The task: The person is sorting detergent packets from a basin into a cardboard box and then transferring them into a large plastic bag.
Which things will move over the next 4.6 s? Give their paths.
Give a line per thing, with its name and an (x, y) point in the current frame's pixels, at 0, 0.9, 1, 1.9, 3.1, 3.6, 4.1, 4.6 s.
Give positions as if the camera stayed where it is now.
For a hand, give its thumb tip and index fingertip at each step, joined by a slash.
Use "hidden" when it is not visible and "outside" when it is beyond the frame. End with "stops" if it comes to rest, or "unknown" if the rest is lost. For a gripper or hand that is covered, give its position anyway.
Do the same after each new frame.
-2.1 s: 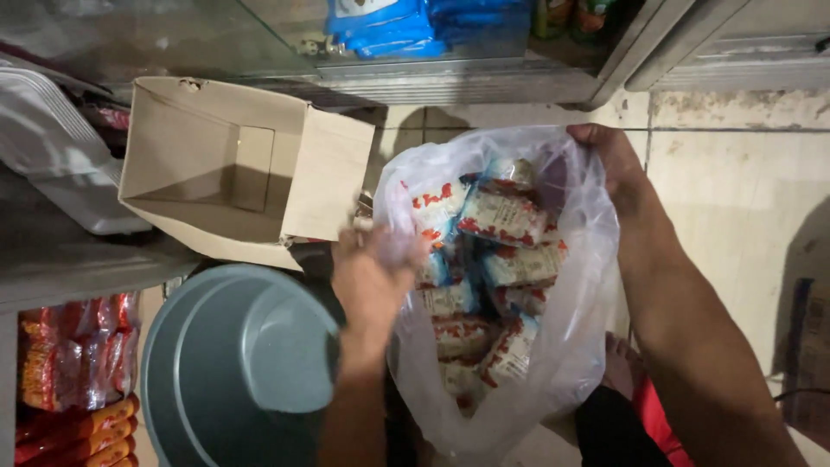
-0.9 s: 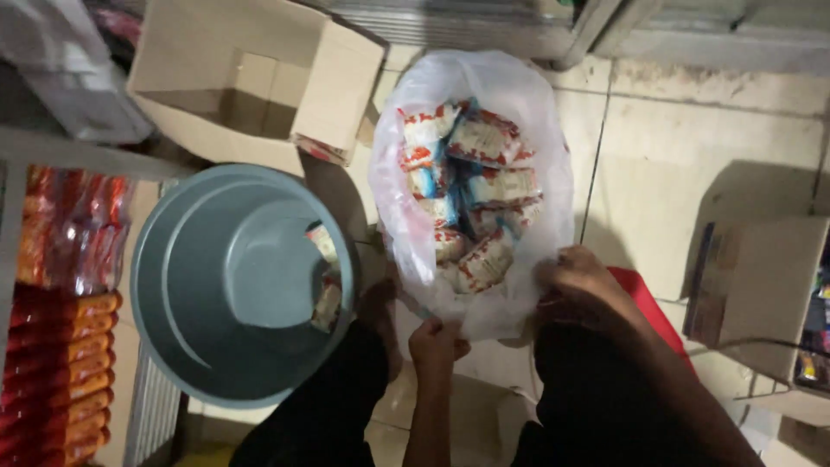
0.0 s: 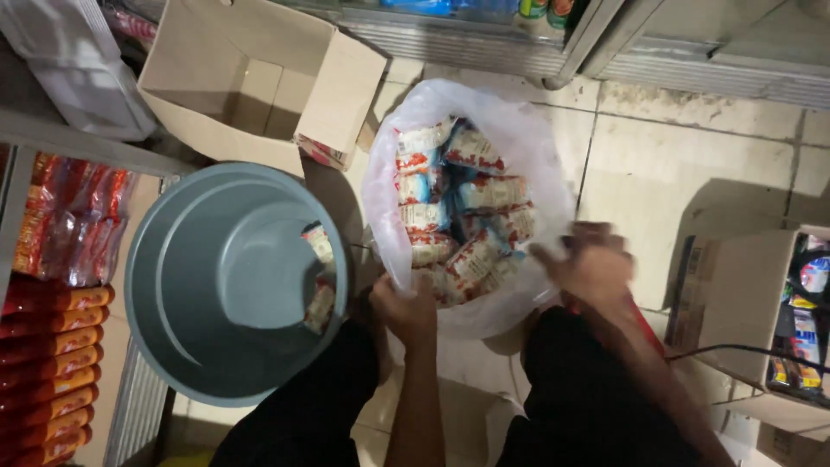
large white plastic bag: (467, 210) (468, 207) (465, 206) (476, 205) (462, 213) (465, 231) stops
maroon plaid cloth: (584, 239) (587, 171) (614, 205) hidden hidden (585, 297) (590, 295) (653, 228)
white, red and blue packet: (473, 261) (473, 261) (473, 261) (473, 261) (473, 261) (473, 261) (488, 255) (488, 246)
left hand: (419, 281)/(393, 279) (438, 185)/(416, 160) (471, 158)/(467, 118) (458, 54)/(445, 65) (357, 243)/(360, 243) (470, 318)/(451, 281) (498, 269)/(467, 226) (496, 277)/(463, 226)
right hand: (552, 250)/(570, 238) (562, 183)/(577, 165) (540, 178)/(558, 159) (553, 129)/(570, 146) (545, 259)/(551, 262) (538, 230)/(556, 227) (604, 248)/(609, 215) (690, 214)/(709, 199)

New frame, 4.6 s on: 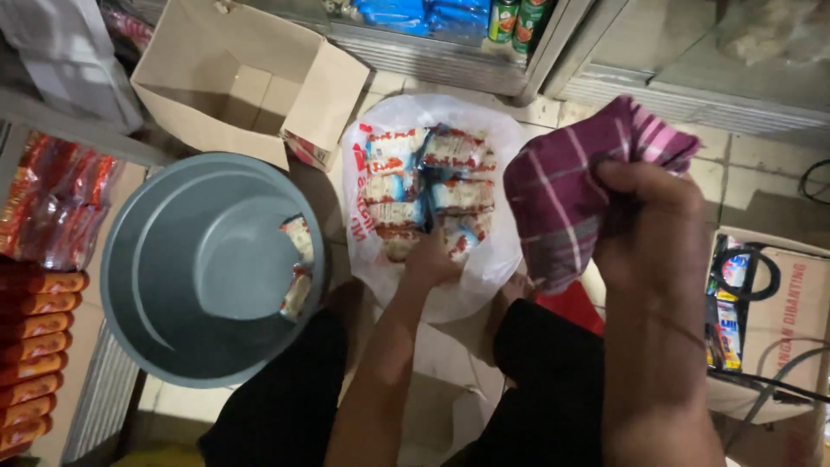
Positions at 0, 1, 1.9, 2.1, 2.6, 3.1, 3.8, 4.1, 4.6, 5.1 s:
maroon plaid cloth: (577, 188) (492, 134) (451, 209) (363, 235) (410, 156) (360, 218) (418, 229) (427, 226) (414, 205) (407, 170)
white, red and blue packet: (459, 237) (357, 204) (350, 209) (344, 193) (397, 220) (359, 171) (366, 193) (365, 207) (357, 224) (360, 204)
left hand: (465, 265)/(437, 220) (288, 178)/(339, 142) (275, 157)/(336, 121) (301, 137)/(333, 109) (379, 171)/(393, 151) (312, 140)/(333, 118) (379, 231)/(333, 126) (387, 246)/(351, 143) (370, 270)/(357, 183) (376, 199)/(379, 171)
right hand: (603, 176)/(616, 163) (499, 131)/(544, 81) (522, 191)/(449, 171) (367, 261)/(363, 180) (398, 158)/(407, 100) (357, 234)/(377, 164) (399, 162)/(385, 151) (392, 187)/(399, 154) (377, 198)/(387, 149) (389, 169)/(401, 114)

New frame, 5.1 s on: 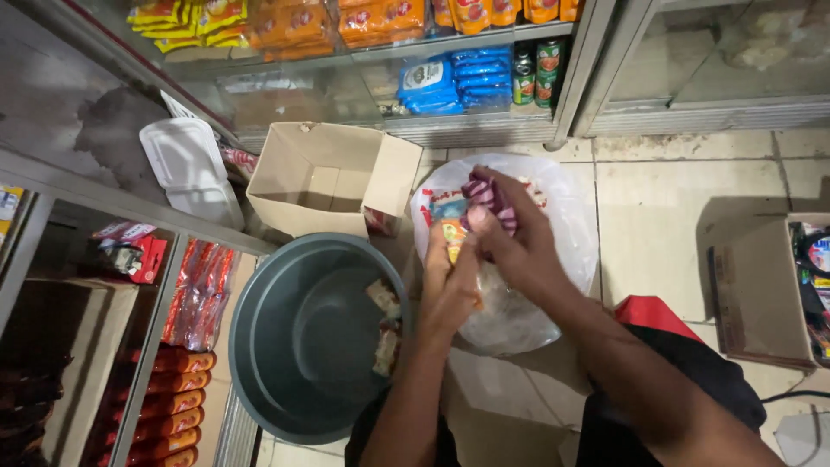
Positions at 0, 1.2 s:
maroon plaid cloth: (490, 205) (499, 223)
white, red and blue packet: (453, 240) (424, 212)
left hand: (469, 231)/(464, 213) (426, 215)/(362, 205)

